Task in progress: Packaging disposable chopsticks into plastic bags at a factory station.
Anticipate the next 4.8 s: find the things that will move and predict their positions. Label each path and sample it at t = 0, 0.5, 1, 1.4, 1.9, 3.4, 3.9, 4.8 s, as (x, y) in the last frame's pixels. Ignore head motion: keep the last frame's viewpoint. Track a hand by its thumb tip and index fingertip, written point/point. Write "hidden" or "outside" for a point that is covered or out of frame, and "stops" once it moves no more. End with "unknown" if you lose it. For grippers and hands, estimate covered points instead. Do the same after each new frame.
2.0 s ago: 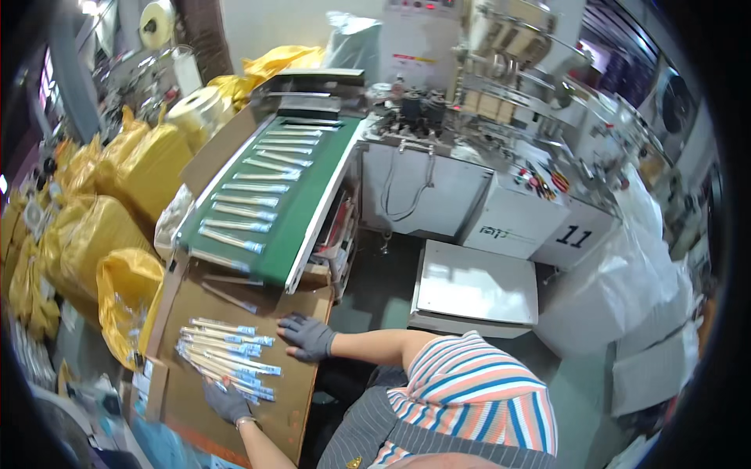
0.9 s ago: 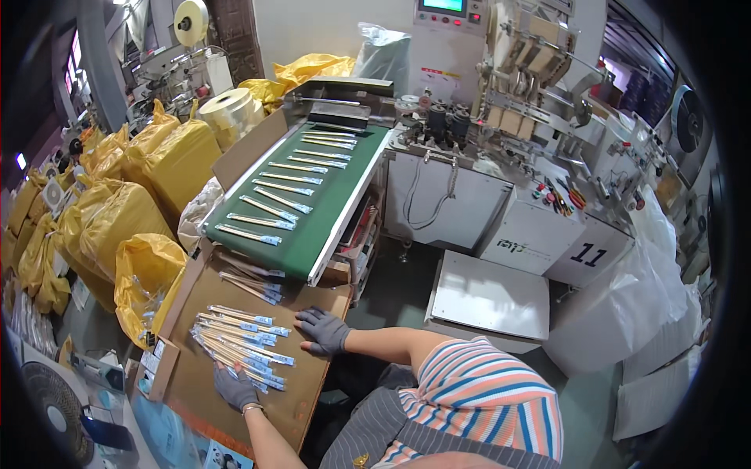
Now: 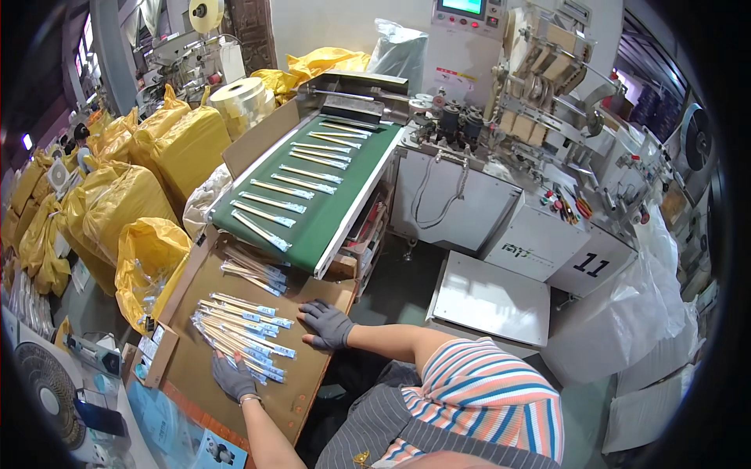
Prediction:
bundle of wrapped chopsticks: (241, 333) (241, 333) (241, 333) (241, 333) (241, 333) (247, 340) (218, 363) (325, 428)

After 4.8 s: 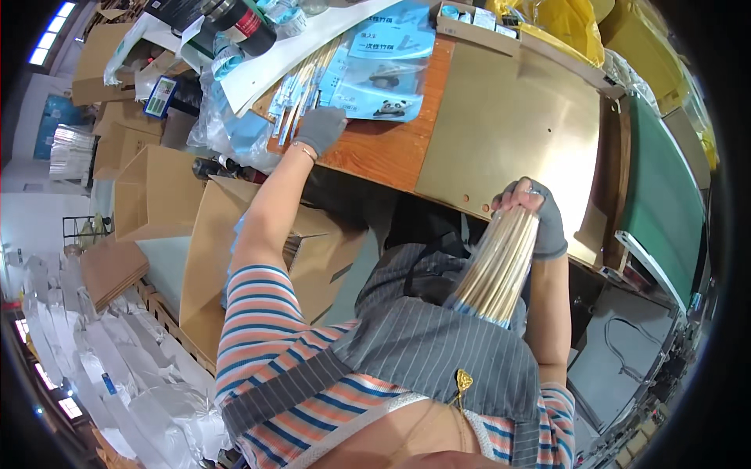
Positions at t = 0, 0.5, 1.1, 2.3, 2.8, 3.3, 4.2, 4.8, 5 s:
bundle of wrapped chopsticks: (499, 260) (495, 261) (485, 257) (477, 220) (230, 248) (272, 247) hidden hidden hidden
blue panda plastic bag: (381, 80) (424, 120) (489, 176) (501, 208) (219, 285) (265, 248) hidden hidden hidden
left hand: (343, 118)/(339, 117) (435, 143)/(414, 140) (499, 211)/(493, 197) (431, 184)/(442, 215) (215, 303)/(234, 267) (255, 273)/(247, 271) (507, 148)/(507, 127) (508, 149)/(509, 130) (511, 152)/(511, 132)
right hand: (525, 192)/(519, 202) (519, 191)/(509, 199) (510, 173)/(496, 162) (573, 190)/(546, 144) (316, 334)/(274, 313) (482, 214)/(487, 192) (457, 226)/(484, 178) (464, 229)/(483, 180) (465, 229)/(486, 179)

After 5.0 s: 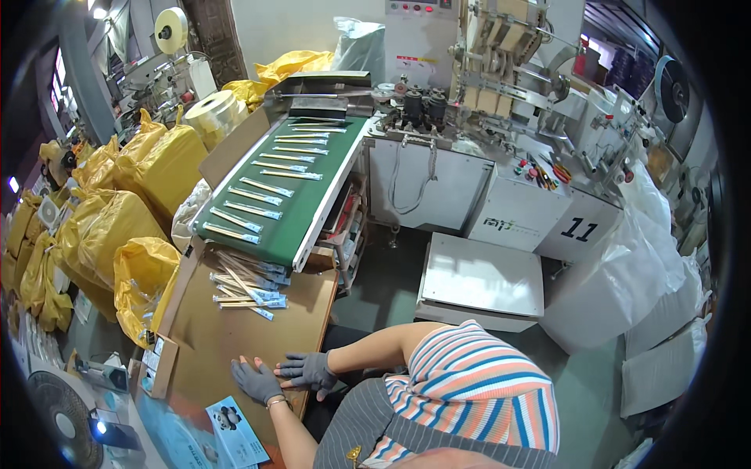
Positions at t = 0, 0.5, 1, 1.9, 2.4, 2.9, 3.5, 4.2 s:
left hand: (256, 361)/(240, 359) (257, 361)/(242, 357) (256, 363)/(241, 360) (255, 364)/(241, 361) (255, 376)/(241, 369) (300, 315)/(298, 321) (313, 327)/(309, 333) (313, 335)/(310, 340)

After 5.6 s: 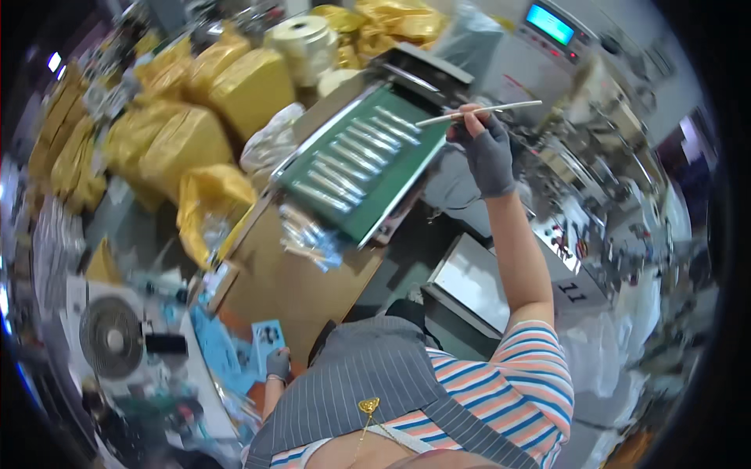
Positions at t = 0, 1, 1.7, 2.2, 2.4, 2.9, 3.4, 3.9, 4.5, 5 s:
bundle of wrapped chopsticks: (307, 238) (300, 259) (293, 268) (287, 289) (282, 288) (304, 327) (353, 358) (348, 348) (348, 345) (313, 342)
blue panda plastic bag: (269, 347) (269, 347) (269, 347) (269, 347) (269, 347) (269, 347) (264, 348) (288, 335) (338, 344) (311, 321)
left hand: (287, 350)/(288, 352) (291, 272)/(278, 269) (286, 275)/(269, 275) (259, 276)/(271, 271) (277, 275)/(272, 273) (324, 322)/(306, 306) (279, 348)/(269, 351) (304, 334)/(303, 338) (352, 355)/(346, 356) (294, 333)/(287, 339)
right hand: (471, 116)/(461, 109) (297, 241)/(304, 233) (301, 227)/(302, 200) (269, 277)/(277, 265) (275, 275)/(271, 271) (298, 326)/(286, 301) (326, 327)/(328, 329) (314, 331)/(304, 333) (357, 331)/(361, 323) (312, 289)/(306, 288)

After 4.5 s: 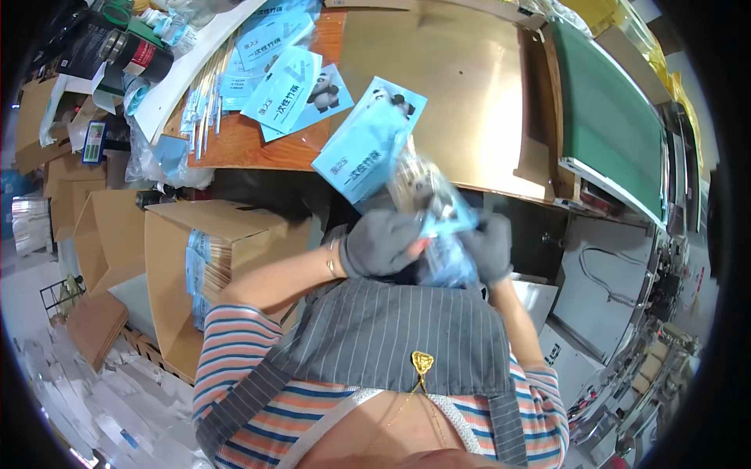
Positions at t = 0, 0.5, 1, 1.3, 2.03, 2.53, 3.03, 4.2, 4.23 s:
bundle of wrapped chopsticks: (432, 223) (490, 113) (465, 108) (439, 123) (182, 310) hidden hidden hidden hidden
blue panda plastic bag: (428, 205) (501, 125) (475, 108) (391, 175) (180, 309) hidden hidden hidden hidden
blue panda plastic bag: (368, 138) (368, 138) (368, 138) (368, 138) (368, 138) (368, 138) (375, 117) (340, 122) (340, 122)
left hand: (424, 242)/(413, 232) (443, 98)/(416, 89) (395, 49)/(421, 78) (370, 162)/(407, 153) (251, 268)/(230, 264) (288, 154)/(284, 141) (357, 132)/(366, 107) (425, 111)/(415, 87) (425, 111)/(415, 87)
right hand: (453, 226)/(462, 224) (564, 100)/(559, 88) (555, 96)/(549, 90) (388, 271)/(379, 255) (393, 188)/(382, 165) (409, 185)/(431, 144) (396, 183)/(419, 137) (401, 192)/(423, 140) (401, 192)/(423, 140)

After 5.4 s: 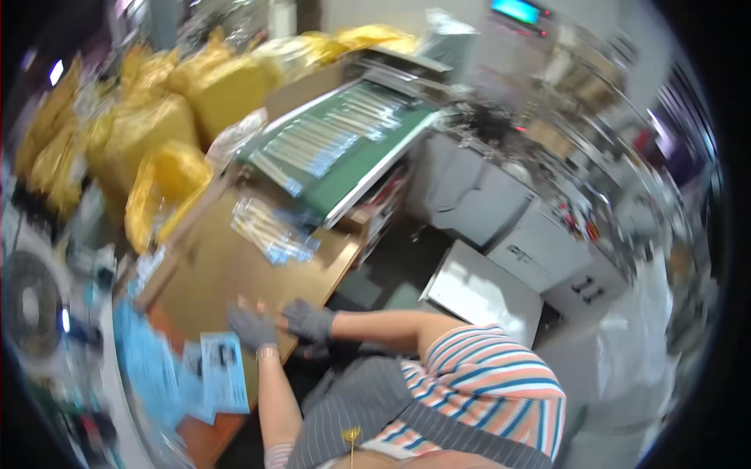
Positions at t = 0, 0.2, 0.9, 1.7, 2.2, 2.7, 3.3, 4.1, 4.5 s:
bundle of wrapped chopsticks: (272, 232) (272, 232) (273, 231) (241, 263) stops
left hand: (259, 303)/(237, 298) (264, 293)/(241, 288) (251, 293)/(228, 291) (250, 277)/(223, 277) (248, 280)/(222, 280) (245, 283)/(225, 285) (234, 283)/(212, 281) stops
right hand: (310, 354)/(276, 319) (312, 347)/(283, 310) (263, 225)/(275, 210) (308, 275)/(305, 261) (306, 278)/(303, 263) stops

